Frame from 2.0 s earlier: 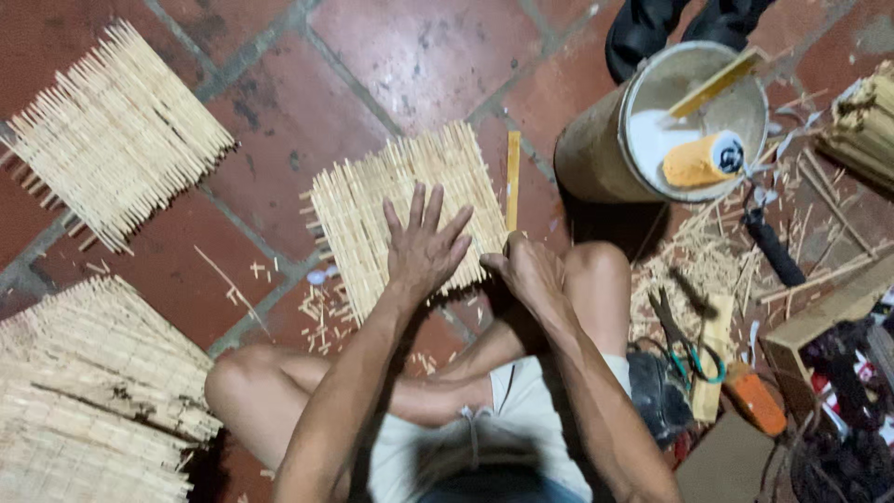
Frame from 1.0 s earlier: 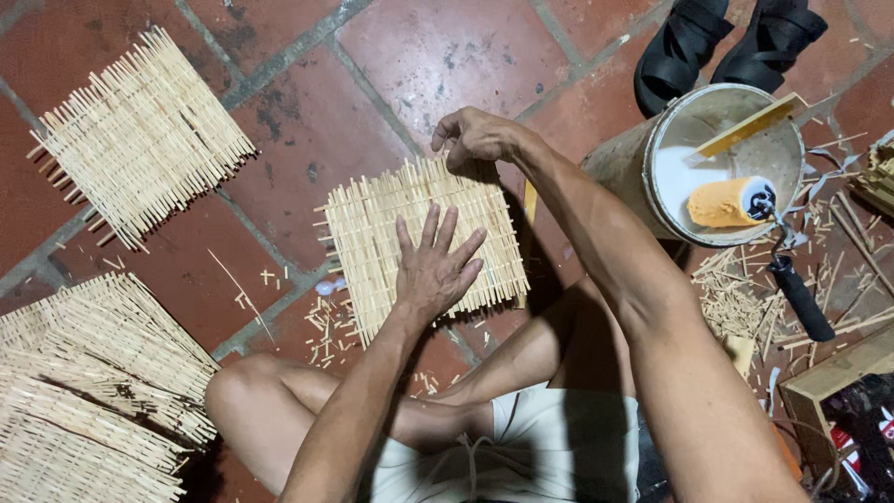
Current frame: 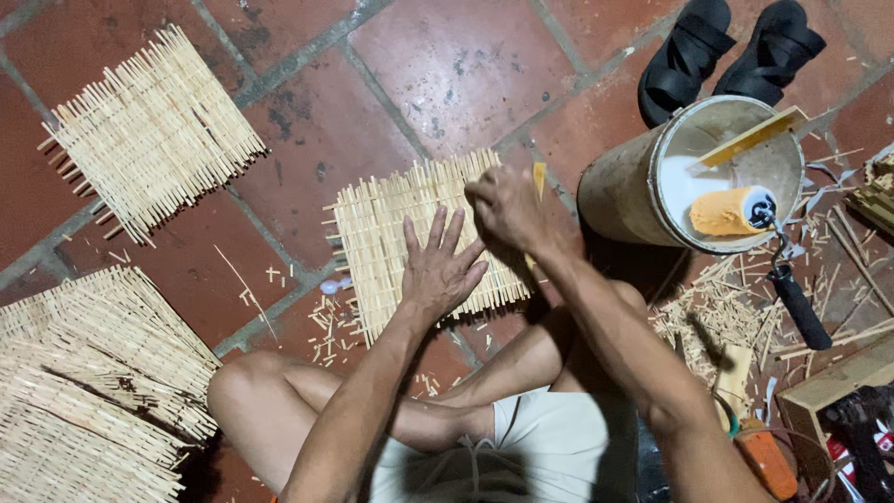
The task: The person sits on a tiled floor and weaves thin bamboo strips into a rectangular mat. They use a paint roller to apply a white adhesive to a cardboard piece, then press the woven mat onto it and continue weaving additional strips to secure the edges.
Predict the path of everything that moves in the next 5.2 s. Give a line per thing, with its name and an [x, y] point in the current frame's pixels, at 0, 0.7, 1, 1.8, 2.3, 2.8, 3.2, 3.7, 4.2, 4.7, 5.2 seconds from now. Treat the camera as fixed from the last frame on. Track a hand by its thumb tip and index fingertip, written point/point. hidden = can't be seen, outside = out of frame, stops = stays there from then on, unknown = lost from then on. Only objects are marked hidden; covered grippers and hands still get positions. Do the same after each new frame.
right hand: [479, 193]/[470, 183] [465, 168]/[457, 137] [465, 172]/[447, 155] [463, 173]/[456, 162] [457, 173]/[450, 142] [470, 165]/[463, 143] [472, 158]/[462, 146] [472, 160]/[459, 151] [460, 163]/[457, 154] [460, 168]/[456, 153] [461, 171]/[463, 168]

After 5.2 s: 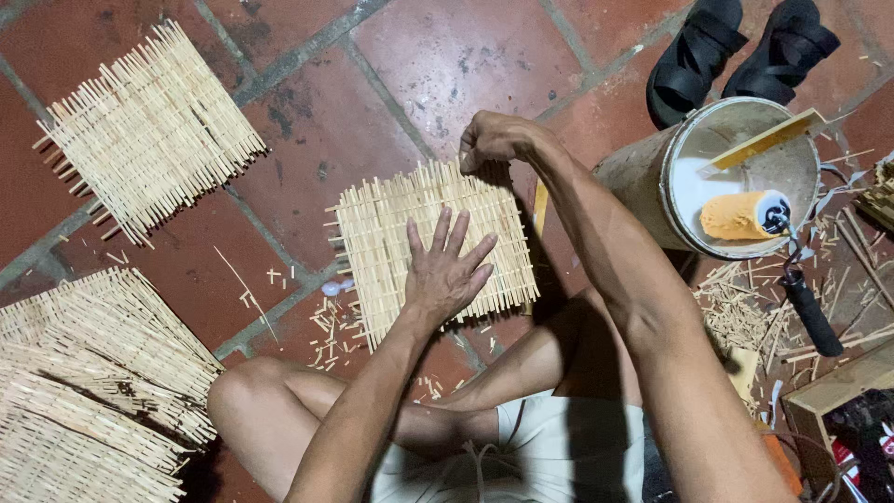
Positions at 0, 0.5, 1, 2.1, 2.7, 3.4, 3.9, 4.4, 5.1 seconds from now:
thin bamboo strip: hidden hidden hidden hidden hidden [549, 264] [525, 209] [524, 208] [529, 214]
left hand: [490, 269]/[494, 236] [489, 268]/[493, 236] [489, 269]/[493, 236] [485, 273]/[489, 243] [482, 276]/[486, 244] [495, 284]/[490, 249] [501, 246]/[495, 226] [494, 245]/[483, 224] [494, 248]/[484, 223]
right hand: [466, 170]/[468, 167] [460, 177]/[467, 165] [469, 172]/[467, 153] [548, 248]/[546, 242] [524, 279]/[533, 282] [553, 280]/[547, 275] [545, 248]/[543, 240] [545, 235]/[543, 226] [550, 240]/[545, 225]

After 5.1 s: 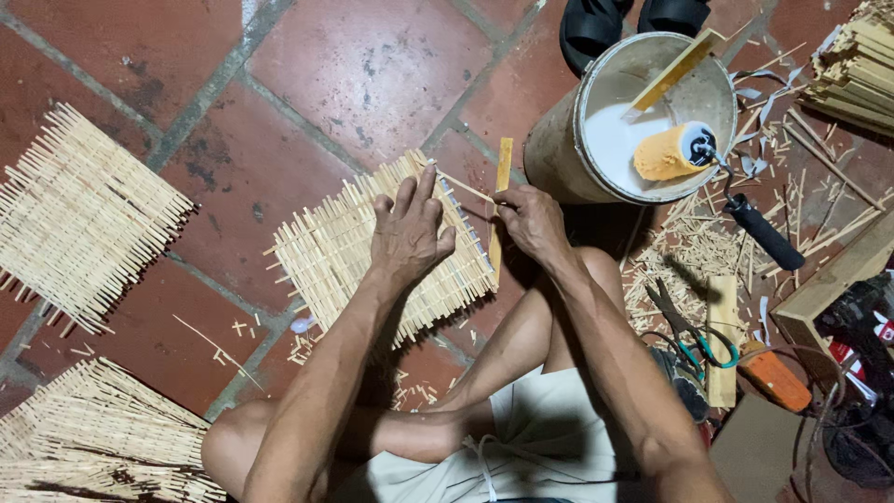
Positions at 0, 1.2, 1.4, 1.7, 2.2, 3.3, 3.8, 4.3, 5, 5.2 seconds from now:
thin bamboo strip: [474, 191] [467, 212] [468, 214] [467, 216] [467, 220] [464, 221] [464, 221] [461, 220] [457, 218] hidden
left hand: [448, 234]/[431, 212] [445, 228]/[449, 191] [445, 225]/[450, 191] [448, 227]/[449, 195] [447, 225]/[449, 197] [447, 225]/[448, 197] [447, 225]/[448, 196] [447, 219]/[451, 196] [442, 214]/[442, 189] [437, 209]/[431, 198]
right hand: [502, 211]/[494, 198] [479, 222]/[462, 201] [475, 225]/[464, 207] [480, 236]/[470, 218] [481, 239]/[478, 228] [491, 259]/[488, 249] [497, 272]/[496, 267] [485, 248]/[480, 230] [478, 235]/[474, 215] [522, 252]/[519, 238]

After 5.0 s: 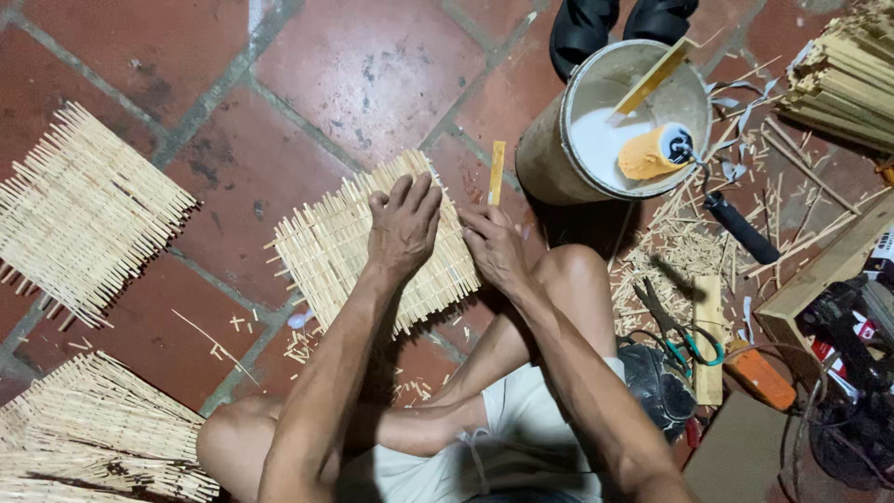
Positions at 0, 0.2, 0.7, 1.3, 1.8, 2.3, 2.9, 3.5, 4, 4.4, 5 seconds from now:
short flat bamboo stick: hidden hidden hidden hidden hidden hidden hidden hidden [510, 316] [464, 336] [390, 369]
left hand: [437, 212]/[437, 189] [433, 208]/[427, 198] [312, 295]/[293, 289] [330, 282]/[327, 286] [322, 283]/[307, 287] [387, 274]/[399, 243] [381, 291]/[396, 246] [357, 295]/[373, 253] [373, 284]/[383, 249] [399, 248]/[399, 241] [379, 260]/[397, 221]
right hand: [472, 234]/[468, 214] [514, 250]/[511, 237] [443, 173]/[450, 166] [446, 174]/[461, 172] [539, 209]/[535, 199] [637, 327]/[639, 319] [616, 266]/[616, 270] [540, 354]/[540, 349] [522, 312]/[521, 307] [649, 268]/[656, 265] [391, 366]/[389, 365]

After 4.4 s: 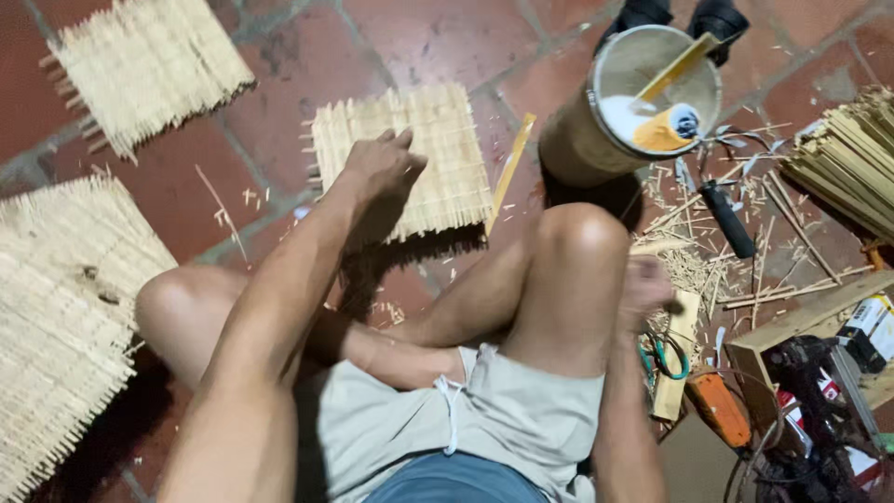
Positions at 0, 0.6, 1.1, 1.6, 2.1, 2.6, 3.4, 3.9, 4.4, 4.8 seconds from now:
short flat bamboo stick: [448, 284] [370, 289] [380, 292] [374, 284] [371, 285] [369, 283] [381, 295] [479, 265] stops
left hand: [415, 178]/[417, 175] [392, 190]/[420, 159] [397, 189]/[422, 169] [403, 182]/[416, 172] [400, 183]/[406, 177] [396, 184]/[416, 172] [387, 196]/[403, 171] [449, 203]/[459, 159] [446, 206]/[455, 166] [426, 184]/[423, 159]
right hand: [635, 255]/[642, 254] [373, 286]/[370, 286] [381, 291]/[381, 289] [376, 290]/[378, 287] [366, 280]/[368, 279] [366, 283]/[368, 280] [381, 292]/[381, 291] [478, 268]/[475, 267] [471, 268]/[468, 268] [477, 263]/[473, 250]

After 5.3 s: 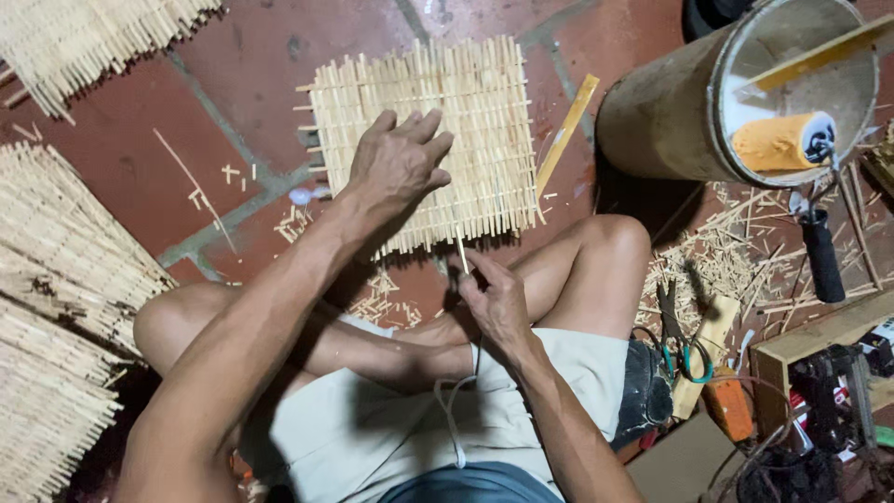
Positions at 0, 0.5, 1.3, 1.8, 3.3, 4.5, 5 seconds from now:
short flat bamboo stick: [465, 268] [528, 211] outside outside outside [553, 124] [553, 124]
left hand: [447, 186]/[439, 150] [482, 172]/[461, 129] [457, 177]/[447, 185] [457, 179]/[451, 181] [490, 186]/[478, 137] [458, 156]/[456, 126] [335, 184]/[320, 172]
right hand: [468, 275]/[465, 250] [523, 206]/[525, 198] outside outside outside [516, 158]/[523, 157] [517, 147]/[528, 143]

